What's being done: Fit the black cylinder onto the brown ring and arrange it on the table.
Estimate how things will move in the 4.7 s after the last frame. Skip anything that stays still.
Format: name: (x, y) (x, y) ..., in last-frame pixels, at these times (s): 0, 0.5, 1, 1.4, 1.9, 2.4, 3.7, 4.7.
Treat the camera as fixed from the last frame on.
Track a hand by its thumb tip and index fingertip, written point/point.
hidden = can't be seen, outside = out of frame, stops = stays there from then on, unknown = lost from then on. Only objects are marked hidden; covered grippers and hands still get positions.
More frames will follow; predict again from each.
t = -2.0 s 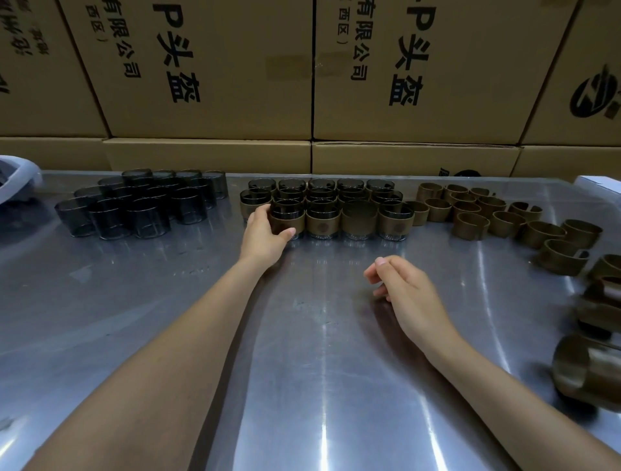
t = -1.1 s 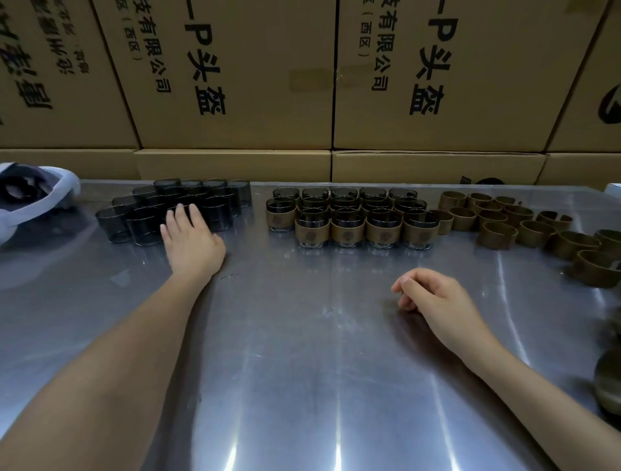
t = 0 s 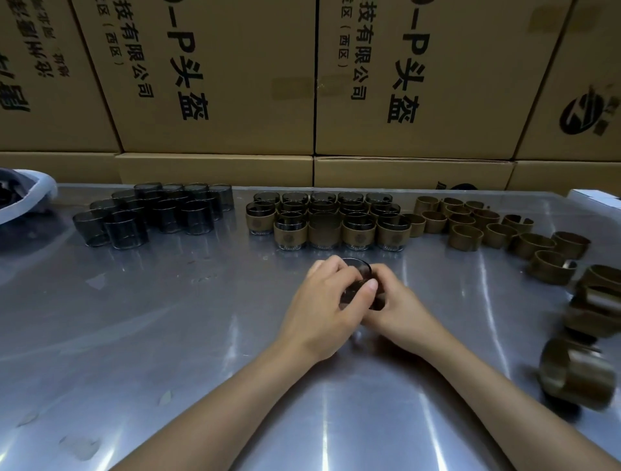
smoky black glass cylinder: (358, 280) (358, 278) (351, 284) (352, 280) (364, 271) (355, 291) (377, 267) (371, 272)
left hand: (373, 280)/(361, 294) (380, 284)/(364, 256) (385, 288)/(359, 269) (337, 252)/(357, 257) (373, 286)/(360, 254) (340, 249)/(339, 265) (351, 244)/(376, 259) (394, 287)/(378, 254)
right hand: (340, 310)/(351, 278) (342, 307)/(359, 270) (333, 313)/(355, 270) (336, 310)/(360, 267) (346, 301)/(373, 271) (331, 314)/(343, 262) (343, 284)/(363, 251) (339, 292)/(362, 255)

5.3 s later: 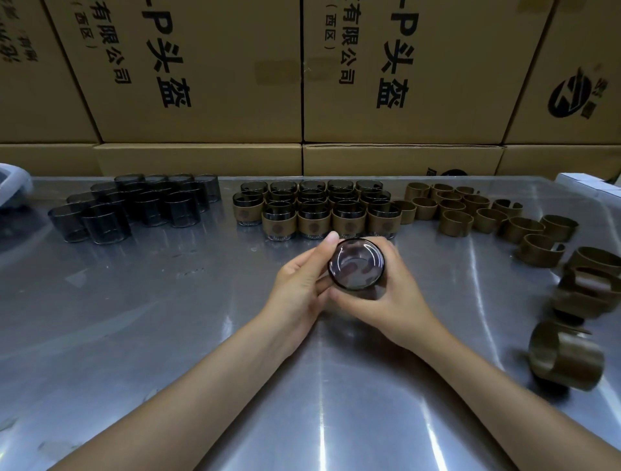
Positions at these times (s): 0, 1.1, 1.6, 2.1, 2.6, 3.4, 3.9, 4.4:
smoky black glass cylinder: (356, 265) (359, 259) (354, 262) (361, 262) (356, 262) (356, 278) stops
brown split ring: (566, 355) (566, 355) (566, 355) (566, 355) (566, 355) (566, 355) (509, 356) (376, 244)
left hand: (341, 236)/(357, 248) (355, 243)/(346, 236) (352, 277)/(342, 231) (347, 251)/(346, 241) (346, 275)/(335, 230) (355, 270)/(347, 231) (349, 263)/(353, 238) (372, 259)/(373, 245)
right hand: (328, 293)/(342, 250) (365, 275)/(366, 229) (360, 241)/(352, 242) (370, 272)/(363, 231) (353, 272)/(355, 238) (362, 298)/(398, 249) (474, 304)/(468, 296) (387, 202)/(382, 187)

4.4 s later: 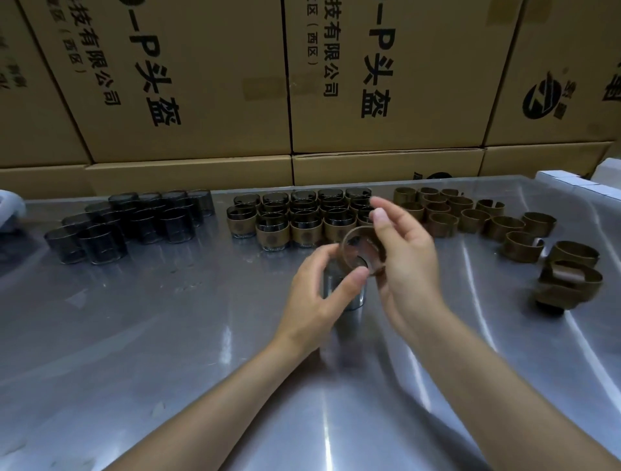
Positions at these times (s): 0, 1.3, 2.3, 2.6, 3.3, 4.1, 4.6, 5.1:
smoky black glass cylinder: (346, 289) (341, 285) (340, 271) (339, 271) (338, 269) (342, 309) (340, 304) (304, 275)
brown split ring: (363, 251) (343, 255) (338, 243) (336, 244) (336, 268) (340, 299) (338, 301) (305, 282)
left hand: (362, 264)/(363, 251) (330, 248)/(346, 247) (318, 242)/(343, 243) (324, 243)/(339, 243) (325, 265)/(352, 267) (320, 239)/(346, 288) (345, 251)/(319, 295) (316, 273)/(297, 274)
right hand: (373, 210)/(367, 196) (349, 247)/(342, 254) (357, 239)/(360, 229) (351, 242)/(338, 237) (365, 262)/(327, 256) (358, 232)/(361, 283) (365, 235)/(355, 291) (349, 252)/(328, 256)

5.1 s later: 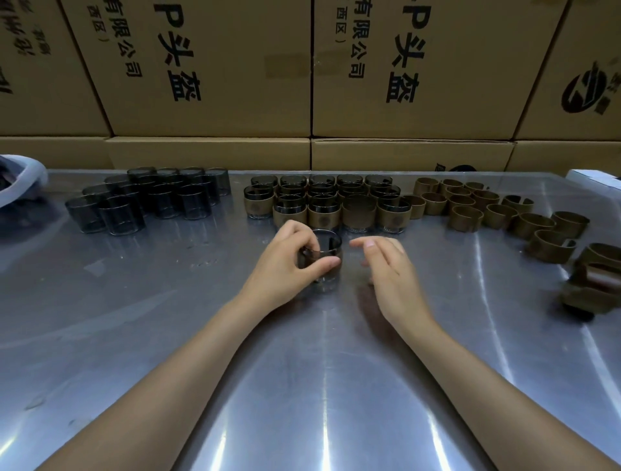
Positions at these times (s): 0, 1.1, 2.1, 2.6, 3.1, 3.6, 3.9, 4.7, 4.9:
smoky black glass cylinder: (323, 258) (254, 216) stops
brown split ring: (324, 265) (254, 221) stops
smoky black glass cylinder: (122, 215) (122, 215) (122, 215) (125, 203) (244, 247) (360, 258) (354, 250) (357, 245) (365, 243)
left hand: (334, 258)/(314, 257) (265, 217)/(232, 198) (210, 216)/(187, 206) (142, 219)/(130, 216) (261, 241)/(243, 263) (366, 266)/(360, 256) (370, 265)/(355, 232) (338, 222)/(356, 225) (352, 234)/(358, 219)
right hand: (370, 239)/(348, 241) (365, 248)/(350, 256) (363, 250)/(351, 257) (360, 257)/(348, 260) (352, 262)/(344, 263) (341, 280)/(340, 249) (337, 281)/(345, 235) (328, 279)/(351, 235) (334, 271)/(356, 234)

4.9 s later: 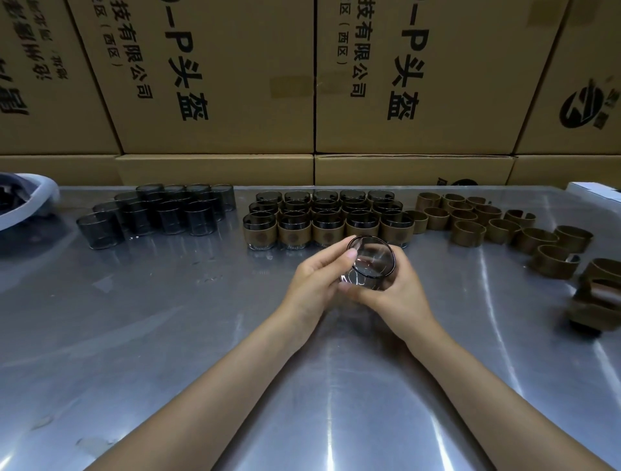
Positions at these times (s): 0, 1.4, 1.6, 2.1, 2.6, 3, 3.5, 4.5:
smoky black glass cylinder: (369, 263) (359, 268) (360, 263) (350, 270) (351, 273) (368, 262) (345, 284) (347, 265)
left hand: (355, 251)/(361, 236) (343, 235)/(362, 254) (331, 244)/(363, 257) (330, 237)/(357, 250) (371, 265)/(361, 251) (366, 262)/(361, 238) (361, 253)/(341, 257) (331, 244)/(342, 251)
right hand: (338, 288)/(359, 250) (326, 286)/(357, 251) (327, 286)/(360, 247) (323, 289)/(342, 238) (336, 297)/(341, 249) (342, 279)/(355, 247) (324, 309)/(328, 247) (353, 258)/(351, 248)

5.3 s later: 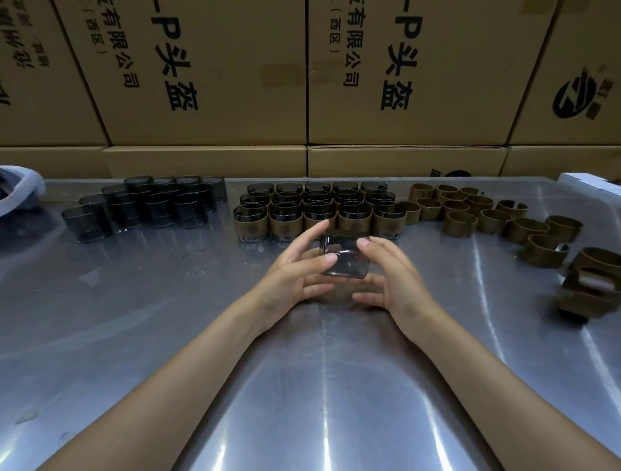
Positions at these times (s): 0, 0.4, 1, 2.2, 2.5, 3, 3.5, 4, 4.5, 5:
smoky black glass cylinder: (345, 255) (346, 254) (347, 263) (345, 263) (340, 270) stops
brown split ring: (460, 223) (460, 223) (460, 223) (460, 223) (460, 223) (460, 221) (441, 227) (345, 241) (351, 242) (344, 250)
left hand: (334, 256)/(334, 220) (334, 247)/(332, 234) (349, 269)/(337, 228) (347, 278)/(336, 229) (333, 247)/(322, 223) (306, 229)/(318, 225) (307, 229)/(321, 228) (325, 228)/(339, 234) (331, 241)/(344, 245) (331, 237)/(342, 236)
right hand: (357, 239)/(353, 234) (350, 267)/(360, 230) (352, 265)/(354, 237) (333, 281)/(358, 248) (363, 270)/(372, 245) (442, 240)/(451, 216) (435, 229)/(438, 223) (338, 257)/(340, 255) (352, 247)/(354, 219) (364, 240)/(349, 246)

